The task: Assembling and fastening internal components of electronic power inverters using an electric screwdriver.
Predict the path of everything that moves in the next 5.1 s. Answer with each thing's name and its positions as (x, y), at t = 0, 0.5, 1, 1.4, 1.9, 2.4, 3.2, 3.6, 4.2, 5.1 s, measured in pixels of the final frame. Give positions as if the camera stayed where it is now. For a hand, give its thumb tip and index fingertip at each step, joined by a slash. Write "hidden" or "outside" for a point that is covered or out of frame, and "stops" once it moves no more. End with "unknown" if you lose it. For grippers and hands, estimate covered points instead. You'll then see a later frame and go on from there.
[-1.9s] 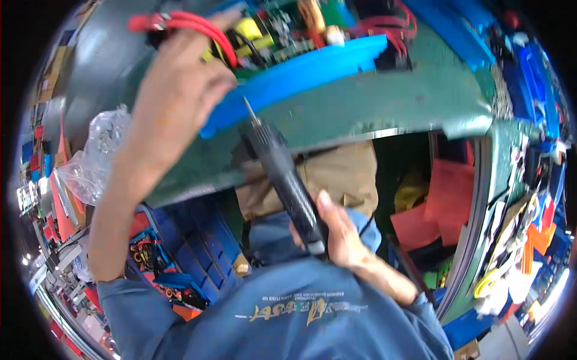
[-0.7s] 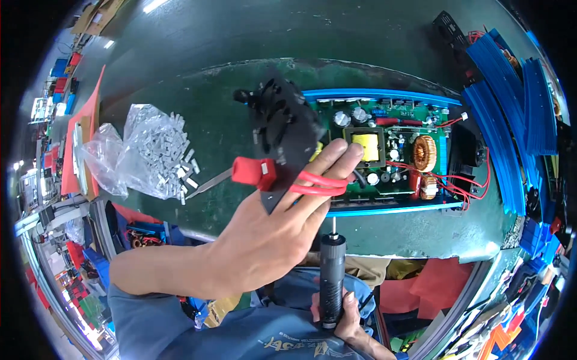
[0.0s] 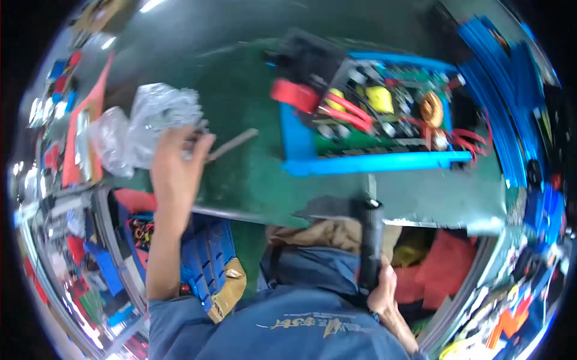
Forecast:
black electric screwdriver: (371, 243) (345, 232) (341, 233) (345, 233) (344, 232) (340, 239) (341, 236) (338, 241) (342, 242) (349, 246)
left hand: (202, 136)/(193, 131) (178, 127)/(177, 115) (290, 128)/(294, 121) (295, 128)/(296, 122) (293, 130)/(298, 126) (295, 130)/(299, 125) (294, 130)/(298, 126) (301, 139)/(304, 134) (305, 164)/(309, 153) (286, 183)/(299, 166)
right hand: (387, 267)/(360, 262) (358, 255)/(347, 236) (354, 253)/(344, 234) (358, 254)/(344, 235) (355, 255)/(344, 234) (363, 252)/(323, 248) (365, 250)/(329, 241) (363, 250)/(322, 258) (369, 258)/(325, 254) (375, 260)/(328, 258)

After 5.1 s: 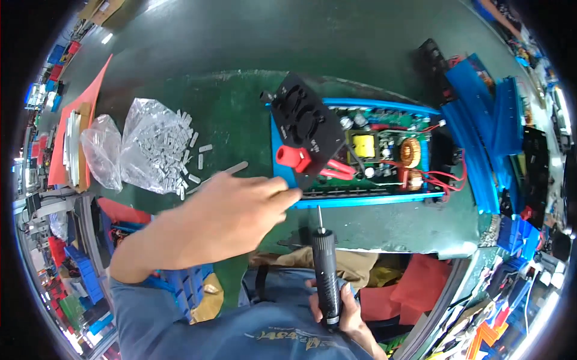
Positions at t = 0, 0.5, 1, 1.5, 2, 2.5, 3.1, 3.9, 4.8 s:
black electric screwdriver: (325, 273) (399, 282) (442, 226) (459, 221) stops
open blue power inverter: (359, 155) (360, 153) (353, 177) (339, 160) (359, 173) (374, 168) (374, 169) (331, 153) (331, 153)
metal tweezers: (224, 174) (224, 174) (224, 174) (224, 174) (224, 174) (224, 174) (224, 174) (226, 181) (165, 189)
left hand: (273, 222)/(285, 207) (370, 109)/(338, 94) (335, 140)/(294, 138) (311, 155)/(287, 190) (346, 198)/(340, 224) (367, 209)/(384, 222) (329, 215)/(327, 200) (209, 196)/(205, 187) (169, 188)/(174, 176)
right hand: (350, 285)/(306, 282) (406, 295)/(385, 271) (424, 246)/(443, 237) (368, 258)/(370, 253) (367, 273)/(374, 264) (405, 258)/(437, 251) (421, 183)/(454, 142) (297, 135)/(271, 113) (244, 215)/(237, 200)

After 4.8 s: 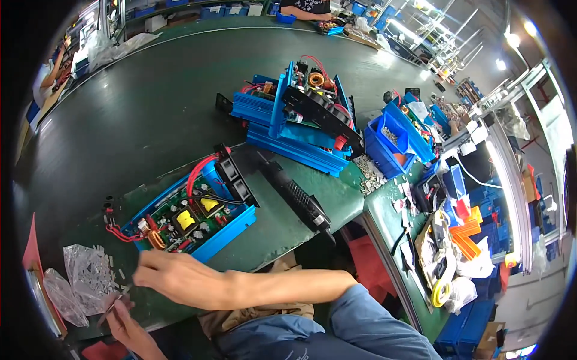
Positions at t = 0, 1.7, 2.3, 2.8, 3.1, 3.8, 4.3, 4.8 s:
black electric screwdriver: (296, 195) (296, 195) (296, 195) (298, 237) (253, 298) (247, 291) (258, 289) (262, 288)
metal tweezers: (112, 307) (176, 277) (169, 254) (165, 247) (161, 247) (163, 247) (197, 253) hidden
left hand: (113, 303)/(113, 295) (175, 278)/(171, 273) (174, 251)/(171, 245) (175, 244)/(170, 238) (171, 245)/(166, 237) (176, 243)/(171, 237) (199, 252)/(193, 243) (205, 257)/(200, 245)
right hand: (151, 287)/(140, 278) (416, 267)/(425, 256) (385, 232)/(400, 217) (304, 264)/(311, 236) (268, 324)/(266, 302) (269, 294)/(251, 304) (281, 294)/(266, 306) (287, 295)/(266, 310)

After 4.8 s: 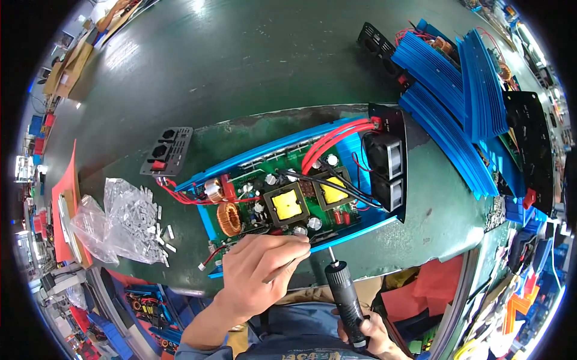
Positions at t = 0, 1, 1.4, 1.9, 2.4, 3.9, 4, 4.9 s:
black electric screwdriver: (346, 301) (346, 300) (352, 292) (361, 294) (321, 298) (325, 302) stops
left hand: (300, 255)/(301, 247) (304, 262)/(309, 240) (303, 264)/(308, 246) (170, 237)/(163, 229) (178, 237)/(176, 234) (286, 244)/(284, 237) (284, 245)/(283, 237) (282, 267)/(288, 246)
right hand: (367, 319)/(332, 313) (366, 311)/(339, 313) (378, 298)/(342, 300) (382, 305)/(355, 301) (337, 318)/(328, 298) (352, 308)/(316, 313) (352, 307)/(315, 312) (356, 314)/(326, 308)

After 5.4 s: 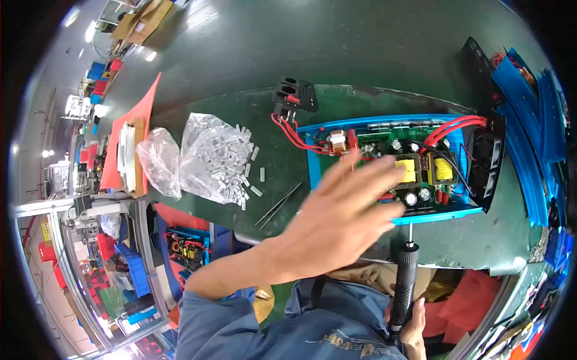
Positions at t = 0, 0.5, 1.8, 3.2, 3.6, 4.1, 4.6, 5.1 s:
black electric screwdriver: (404, 288) (371, 274) (366, 276) (366, 291) (367, 292) (398, 288) (364, 276) (358, 275)
left hand: (374, 219)/(383, 203) (247, 167)/(243, 164) (349, 197)/(353, 192) (345, 233)/(361, 215) (352, 228)/(366, 209) (336, 206)/(344, 193) (238, 141)/(232, 137) (232, 138)/(225, 134)
right hand: (424, 299)/(389, 290) (383, 301)/(377, 282) (381, 298)/(371, 281) (392, 304)/(353, 302) (386, 301)/(348, 299) (414, 303)/(387, 296) (379, 300)/(373, 282) (370, 295)/(363, 278)

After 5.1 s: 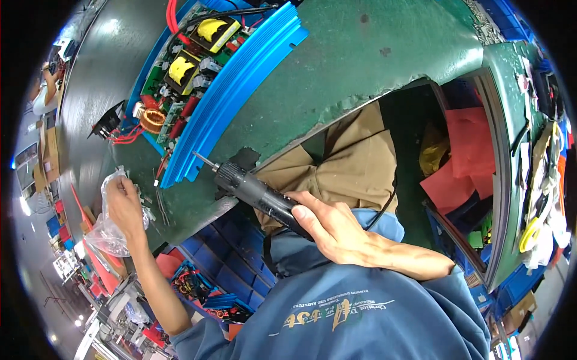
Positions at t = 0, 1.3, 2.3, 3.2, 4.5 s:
black electric screwdriver: (268, 200) (273, 197) (273, 192) (267, 192) (295, 209)
left hand: (122, 179)/(119, 180) (121, 197)/(117, 189) (199, 173)/(197, 164) (192, 178)/(187, 172) (179, 153)/(171, 146)
right hand: (294, 211)/(286, 198) (300, 210)/(291, 196) (304, 203)/(294, 191) (296, 211)/(292, 188) (316, 207)/(297, 228)

